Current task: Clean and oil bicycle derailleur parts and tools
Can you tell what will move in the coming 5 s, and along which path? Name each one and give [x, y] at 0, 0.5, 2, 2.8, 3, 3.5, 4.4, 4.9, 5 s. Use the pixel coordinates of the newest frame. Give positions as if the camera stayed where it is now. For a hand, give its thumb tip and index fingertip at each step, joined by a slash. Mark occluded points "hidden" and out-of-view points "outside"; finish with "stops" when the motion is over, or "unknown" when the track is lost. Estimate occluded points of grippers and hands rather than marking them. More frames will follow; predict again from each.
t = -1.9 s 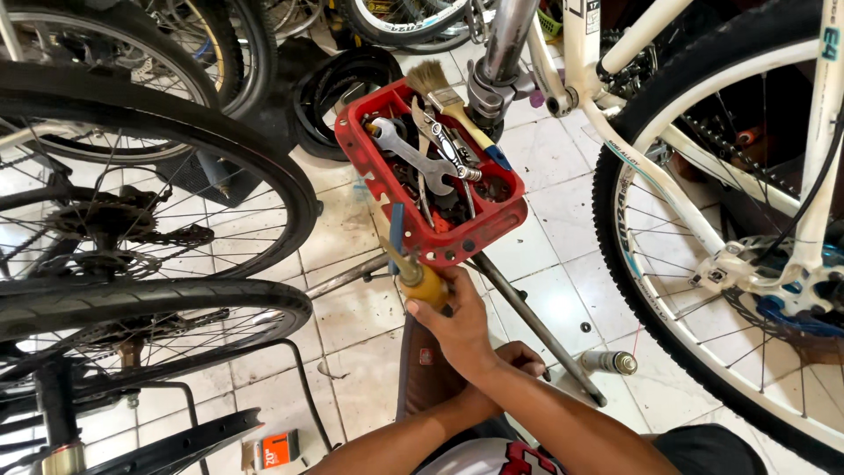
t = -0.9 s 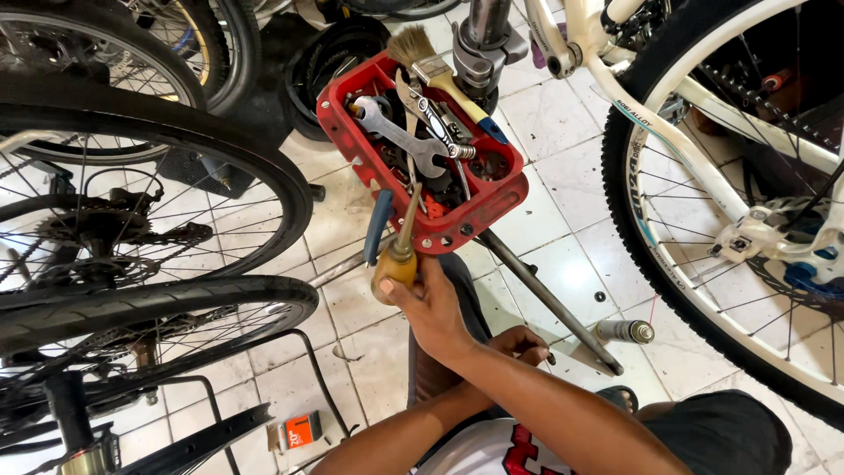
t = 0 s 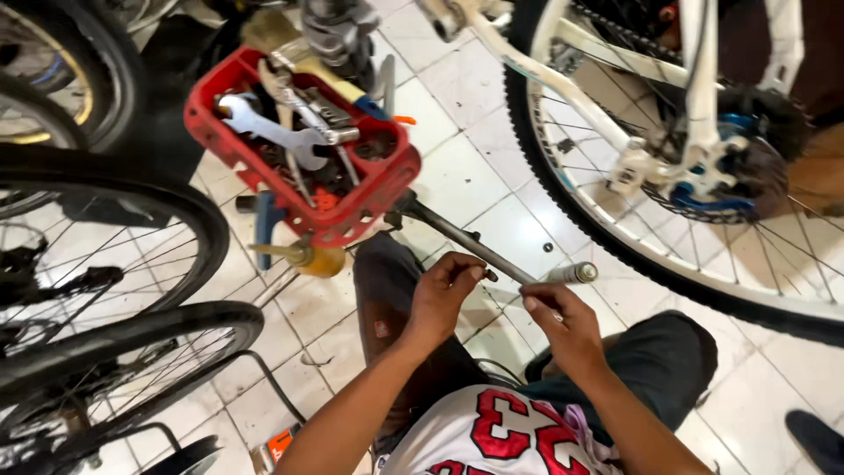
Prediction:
small dark bolt: [489, 274] [548, 304] [546, 315] [567, 317] [570, 319] [571, 322] [589, 336] [606, 290] [615, 285]
left hand: [481, 270]/[485, 265] [543, 305]/[543, 300] [549, 320]/[546, 316] [553, 316]/[552, 307] [559, 317]/[559, 309] [561, 322]/[562, 313] [590, 341]/[595, 329] [606, 289]/[615, 278] [613, 285]/[623, 275]
right hand: [526, 301]/[524, 287] [545, 315]/[547, 299] [544, 325]/[545, 309] [571, 326]/[574, 308] [577, 329]/[580, 311] [580, 334]/[586, 319] [588, 341]/[587, 331] [608, 300]/[607, 286] [615, 300]/[614, 284]

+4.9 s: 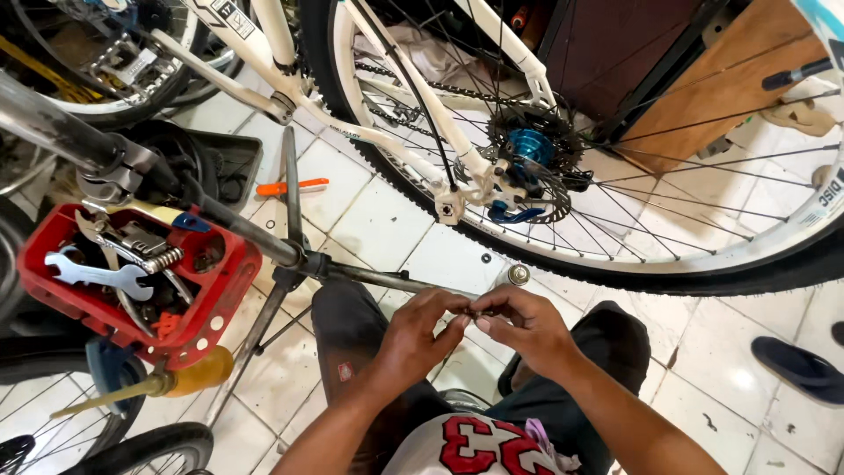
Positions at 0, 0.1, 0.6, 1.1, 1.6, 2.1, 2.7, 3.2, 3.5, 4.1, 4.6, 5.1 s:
small dark bolt: [472, 313] [477, 306] [466, 327] [425, 177] [430, 205] [448, 205] [451, 205] [458, 199] [461, 196] hidden hidden hidden
white disc brake caliper: [448, 207] [448, 207] [448, 207] [448, 207] [448, 207] [468, 227] [476, 221] [492, 205] [502, 191] [512, 189] [546, 153] [545, 149]
left hand: [467, 314]/[471, 301] [470, 309]/[473, 298] [456, 334]/[458, 321] [415, 188]/[418, 174] [429, 210]/[431, 197] [440, 216]/[444, 204] [433, 213]/[442, 207] [445, 210]/[456, 204] [456, 202]/[464, 190] [483, 187]/[484, 170] [516, 149]/[506, 136] [509, 143]/[505, 125]
right hand: [480, 320]/[478, 306] [486, 318]/[483, 302] [475, 333]/[477, 320] [488, 320]/[491, 312] [504, 289]/[508, 274] [464, 213]/[457, 205] [460, 204]/[459, 198] [471, 218]/[462, 184] [487, 216]/[481, 167] [495, 214]/[486, 162] [536, 178]/[519, 133] [530, 166]/[522, 127]

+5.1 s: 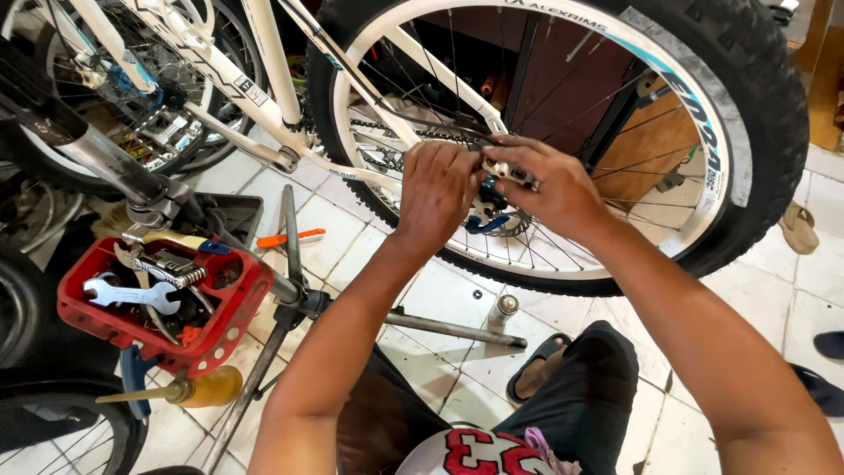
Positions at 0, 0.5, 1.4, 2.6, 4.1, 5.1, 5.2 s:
white disc brake caliper: [510, 173] [505, 174] [497, 176] [496, 180] [496, 183] [493, 181] [487, 187]
left hand: [481, 169]/[476, 154] [483, 171]/[481, 157] [485, 173]/[479, 159] [482, 173]/[478, 157] [493, 186]/[484, 150] [496, 186]/[479, 154] [478, 207]/[464, 174]
right hand: [498, 183]/[487, 152] [495, 182]/[485, 153] [499, 168]/[491, 155] [495, 166]/[496, 156] [493, 163]/[494, 156] [490, 156]/[512, 170] [489, 161]/[509, 167]

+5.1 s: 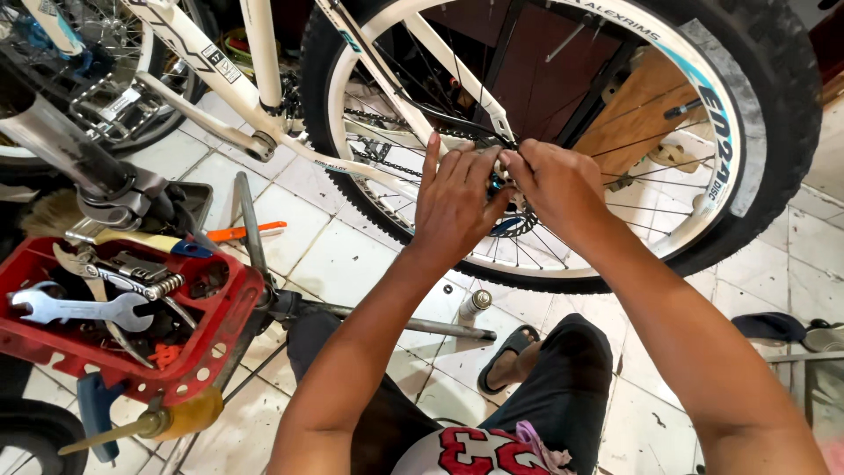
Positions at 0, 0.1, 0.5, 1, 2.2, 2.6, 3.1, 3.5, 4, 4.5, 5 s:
purple cleaning rag: [530, 439] [530, 439] [530, 439] [545, 446] [526, 190] [527, 197] [545, 351] [545, 242] [555, 382] [563, 397] [484, 380]
left hand: [513, 188]/[498, 154] [495, 209]/[483, 174] [407, 347]/[406, 334] [527, 442]/[526, 418] [510, 172]/[496, 160] [505, 171]/[477, 183] [538, 322]/[536, 313] [485, 176]/[495, 156] [518, 173]/[514, 160] [506, 172]/[509, 162] [477, 405]/[483, 364]
right hand: [507, 156]/[527, 172] [506, 162]/[525, 169] [505, 161]/[525, 173] [504, 165]/[519, 176] [565, 340]/[556, 334] [555, 346]/[551, 340] [550, 314]/[536, 309] [513, 208]/[512, 188] [535, 377]/[537, 378] [536, 431]/[546, 448] unknown

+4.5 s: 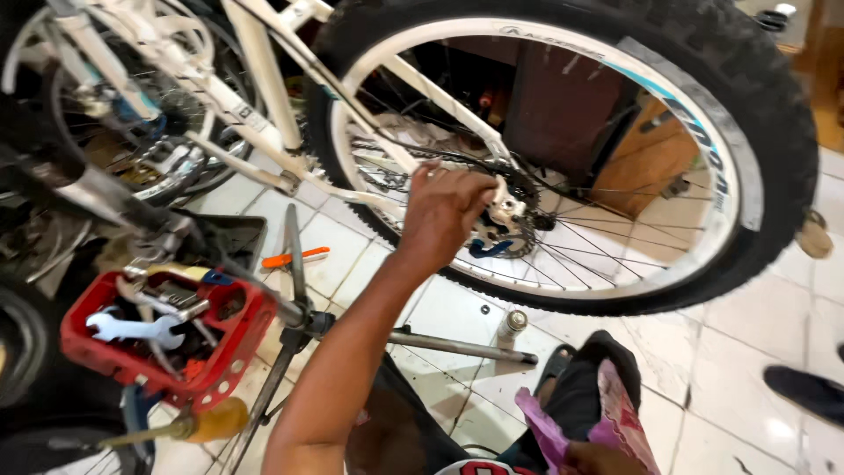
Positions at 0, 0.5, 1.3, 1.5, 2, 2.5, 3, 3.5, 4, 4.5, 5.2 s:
purple cleaning rag: [587, 429] [498, 398] [414, 447] [414, 447] [414, 447] [414, 447] [414, 447] [414, 447] [414, 447] [414, 447] [457, 420]
small metal bolt with washers: hidden hidden hidden hidden hidden hidden hidden hidden [298, 315] [406, 377] [409, 397]
left hand: [492, 196]/[496, 186] [478, 433]/[489, 390] [380, 405]/[372, 408] [372, 387]/[369, 397] [363, 388]/[362, 394] [367, 388]/[366, 391] [363, 385]/[362, 387] [361, 384]/[360, 389] [350, 384]/[349, 389] [402, 383]/[403, 370] [406, 403]/[410, 391]

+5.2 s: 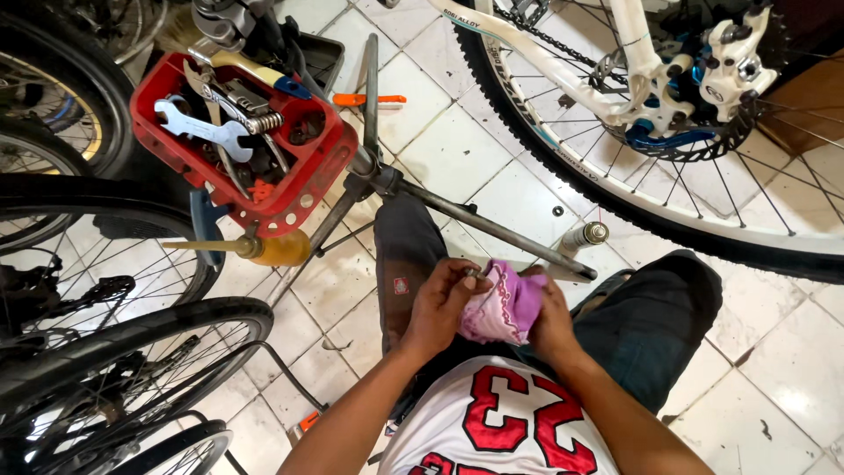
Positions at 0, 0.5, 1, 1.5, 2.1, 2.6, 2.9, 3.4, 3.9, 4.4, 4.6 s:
purple cleaning rag: [505, 305] [511, 293] [523, 334] [532, 323] [541, 332] [587, 324] [558, 317] [678, 374] [645, 434] [645, 416] [645, 416]
small metal bolt with washers: [475, 274] hidden hidden hidden [515, 270] [534, 289] [534, 276] [533, 248] [532, 273] [540, 292] [540, 293]
left hand: [470, 279]/[477, 269] [509, 298]/[514, 295] [508, 301]/[510, 297] [509, 295]/[515, 289] [505, 273]/[503, 281] [523, 288]/[517, 301] [535, 311]/[532, 309] [522, 256]/[520, 246] [522, 280]/[523, 273] [532, 295]/[532, 289] [533, 297]/[534, 288]
right hand: [517, 298]/[511, 293] [523, 286]/[517, 278] [528, 313]/[520, 302] [537, 306]/[532, 293] [546, 302]/[537, 284] [590, 317]/[582, 297] [559, 296]/[551, 292] [620, 356]/[624, 349] [593, 404]/[595, 411] [546, 300]/[547, 281] [540, 298]/[540, 287]

